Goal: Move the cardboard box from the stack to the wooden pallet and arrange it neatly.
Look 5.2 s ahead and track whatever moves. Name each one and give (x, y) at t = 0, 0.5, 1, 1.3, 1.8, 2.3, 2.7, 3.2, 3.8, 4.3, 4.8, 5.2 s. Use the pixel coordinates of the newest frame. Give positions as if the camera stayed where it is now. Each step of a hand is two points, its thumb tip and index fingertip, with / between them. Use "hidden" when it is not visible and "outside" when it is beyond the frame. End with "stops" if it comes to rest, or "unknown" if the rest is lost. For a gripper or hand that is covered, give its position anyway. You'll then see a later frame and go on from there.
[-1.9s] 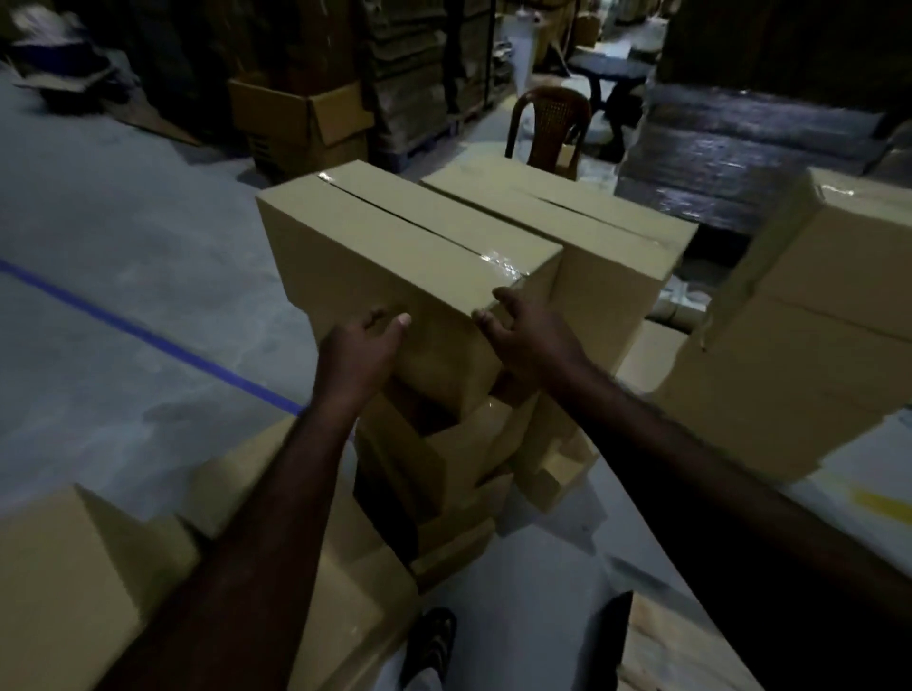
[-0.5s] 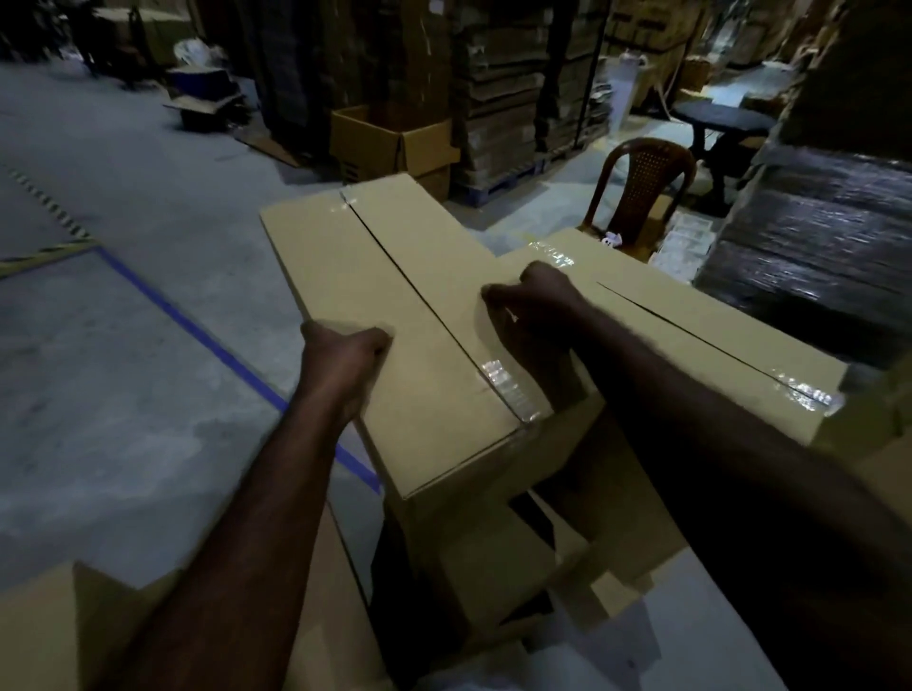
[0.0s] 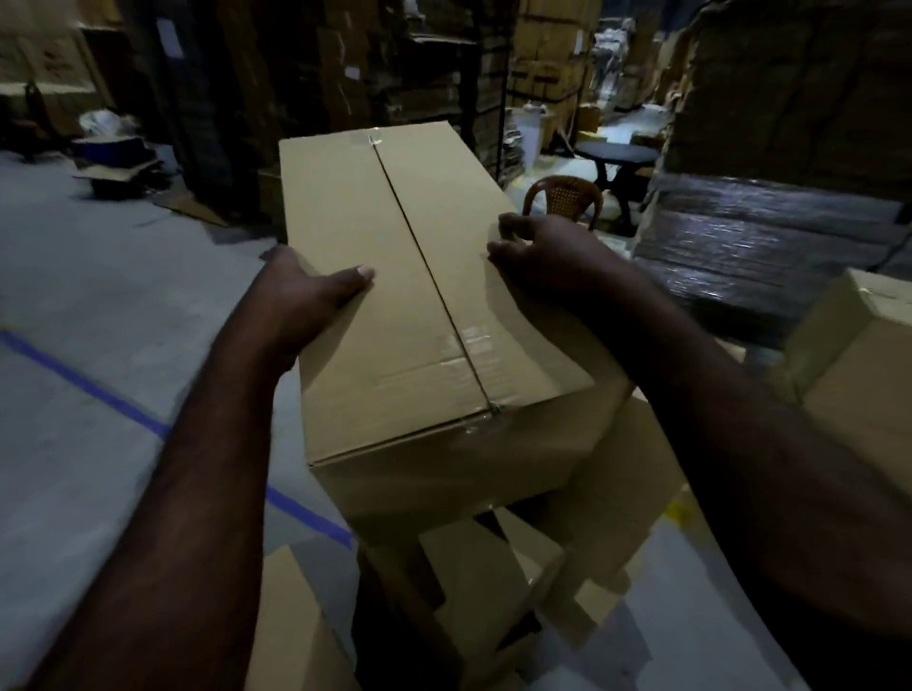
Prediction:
taped brown cardboard box: (435, 306) (593, 334) outside hidden hidden hidden outside outside outside outside outside outside
left hand: (379, 257)/(320, 257) (517, 266)/(467, 236) outside unknown
right hand: (489, 239)/(498, 213) (688, 266)/(702, 234) outside unknown

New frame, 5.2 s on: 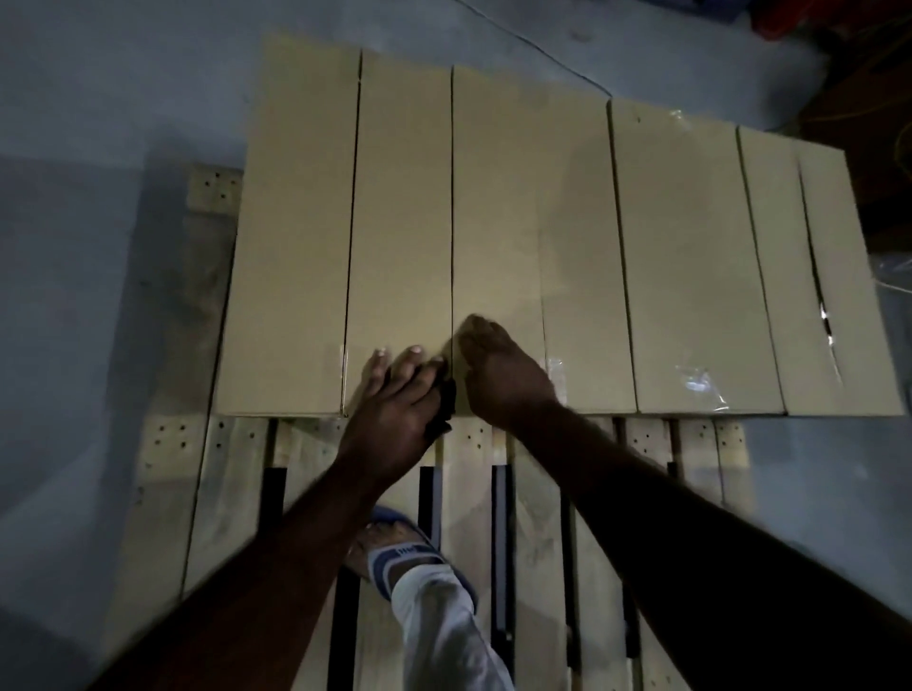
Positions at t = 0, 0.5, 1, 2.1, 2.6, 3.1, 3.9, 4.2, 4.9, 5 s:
taped brown cardboard box: (346, 235) (347, 234) (347, 236) (351, 247) (353, 237) (385, 240) stops
left hand: (440, 423)/(441, 384) (449, 412)/(454, 383) (452, 408)/(452, 385) (298, 243)/(259, 229) (377, 377)/(332, 322) (371, 405)/(358, 343) unknown
right hand: (467, 368)/(465, 339) (459, 382)/(462, 333) (457, 373)/(461, 343) (389, 301)/(436, 225) (409, 365)/(437, 301) (401, 406)/(416, 340) unknown

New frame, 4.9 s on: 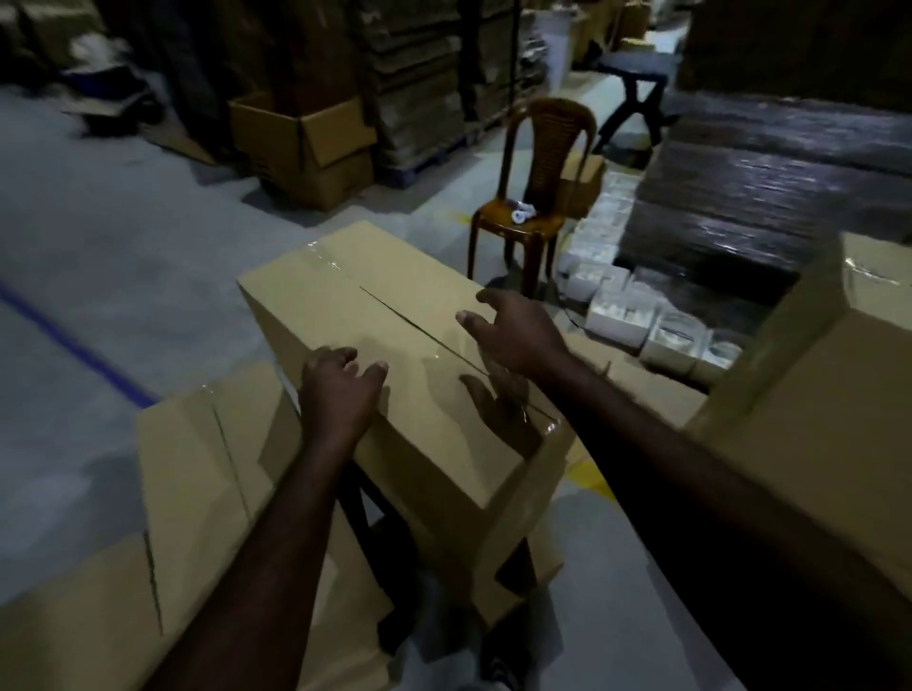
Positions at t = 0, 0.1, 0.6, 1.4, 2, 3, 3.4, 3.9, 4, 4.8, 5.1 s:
taped brown cardboard box: (413, 349) (411, 348) (421, 337) (736, 525) outside outside outside outside outside outside outside
left hand: (384, 360)/(354, 351) (381, 354)/(340, 343) (372, 312)/(316, 291) (706, 423)/(673, 335) unknown
right hand: (456, 313)/(478, 299) (445, 305)/(464, 293) (429, 278)/(464, 263) (839, 476)/outside unknown

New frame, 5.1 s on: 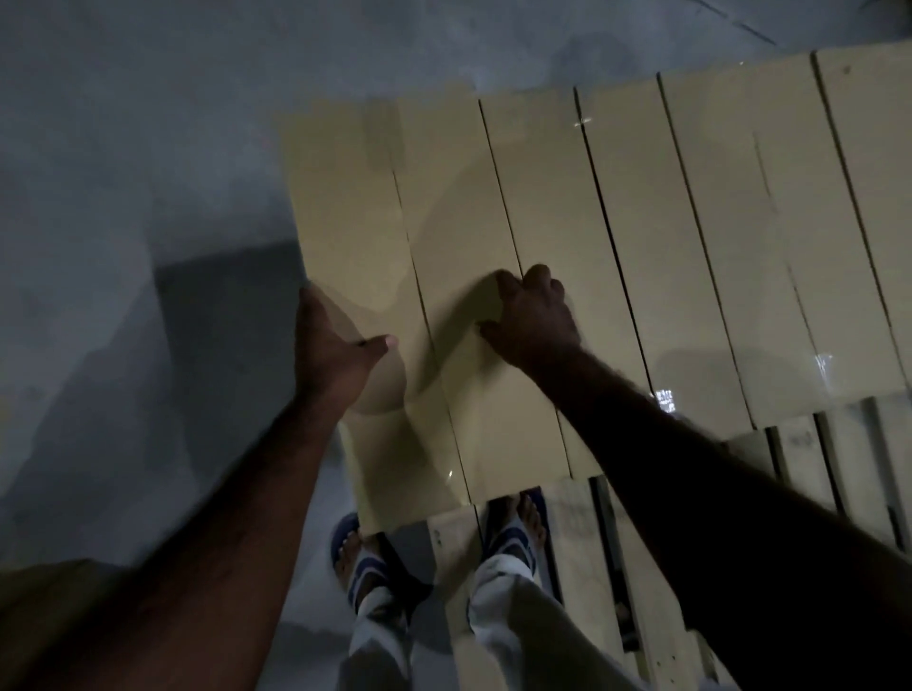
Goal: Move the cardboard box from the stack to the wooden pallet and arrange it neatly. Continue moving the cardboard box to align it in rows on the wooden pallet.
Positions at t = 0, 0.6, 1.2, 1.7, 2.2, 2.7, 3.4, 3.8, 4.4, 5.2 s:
left hand: (394, 335)/(300, 286) (394, 371)/(322, 351) (393, 378)/(328, 355) (393, 372)/(336, 341) (398, 375)/(305, 337) (557, 519)/(569, 448) (554, 411)/(566, 366) (723, 562)/(728, 413) unknown
right hand: (478, 323)/(502, 277) (494, 356)/(503, 296) (498, 374)/(511, 310) (484, 369)/(523, 307) (484, 373)/(528, 304) (567, 370)/(555, 324) (582, 364)/(600, 324) (805, 530)/(822, 423) unknown

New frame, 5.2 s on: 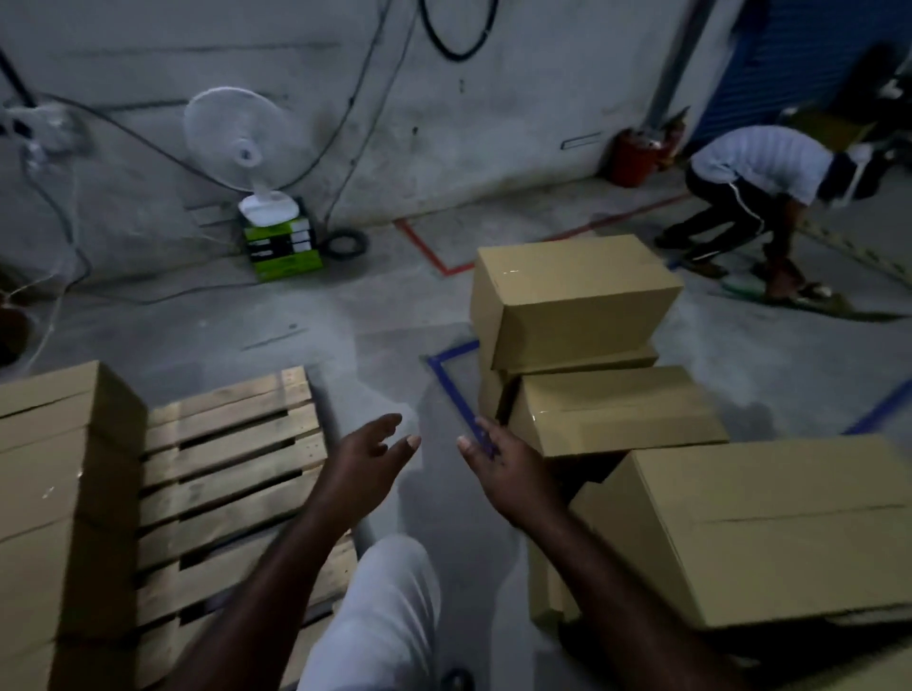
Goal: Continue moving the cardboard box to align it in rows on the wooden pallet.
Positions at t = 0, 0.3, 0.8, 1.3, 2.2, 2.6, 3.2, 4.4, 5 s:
taped brown cardboard box: (573, 285) (573, 285) (573, 285) (574, 356) (515, 306) (425, 267) (286, 290) (244, 394) (233, 389)
left hand: (416, 439)/(399, 416) (445, 359)/(438, 358) (478, 230)/(481, 237) (542, 228)/(537, 231) (501, 201)/(483, 194) (407, 182)/(383, 181) (249, 203)/(221, 224) (210, 367)/(201, 386) (202, 373)/(192, 388)
right hand: (459, 434)/(475, 413) (508, 364)/(517, 362) (525, 260)/(535, 269) (570, 274)/(588, 294) (534, 216)/(568, 216) (443, 181)/(466, 170) (279, 195)/(283, 179) (212, 342)/(198, 337) (209, 343)/(192, 339)

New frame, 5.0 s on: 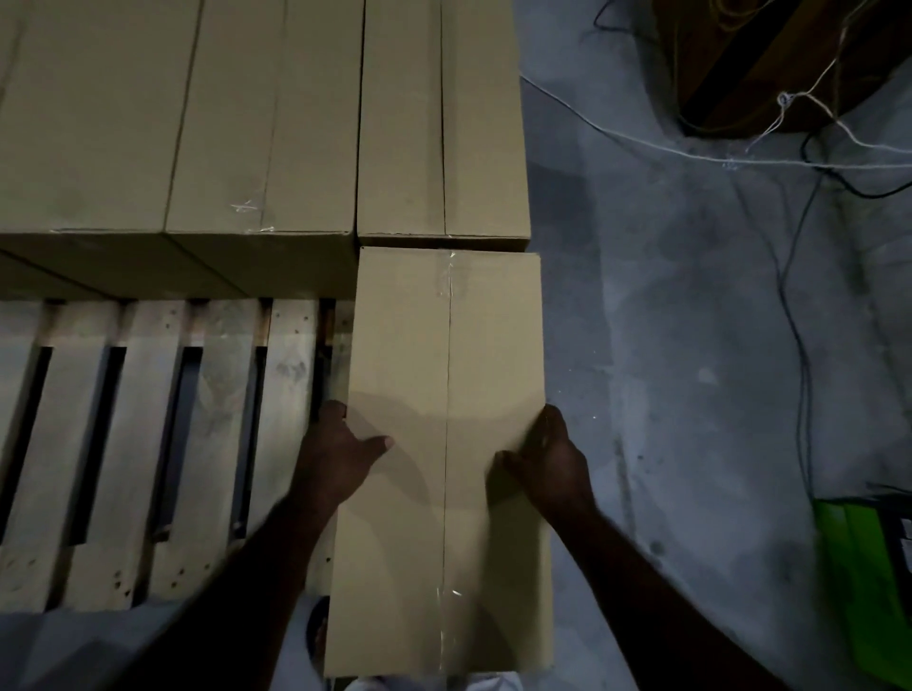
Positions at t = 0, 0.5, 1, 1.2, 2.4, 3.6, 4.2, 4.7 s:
taped brown cardboard box: (446, 453) (444, 439) (442, 434) (443, 437) hidden hidden hidden hidden
left hand: (394, 440)/(358, 416) (390, 427)/(357, 402) (385, 425)/(357, 396) (388, 424)/(347, 365) unknown
right hand: (501, 457)/(540, 412) (498, 438)/(550, 390) (495, 436)/(547, 387) (497, 437)/(546, 382) unknown

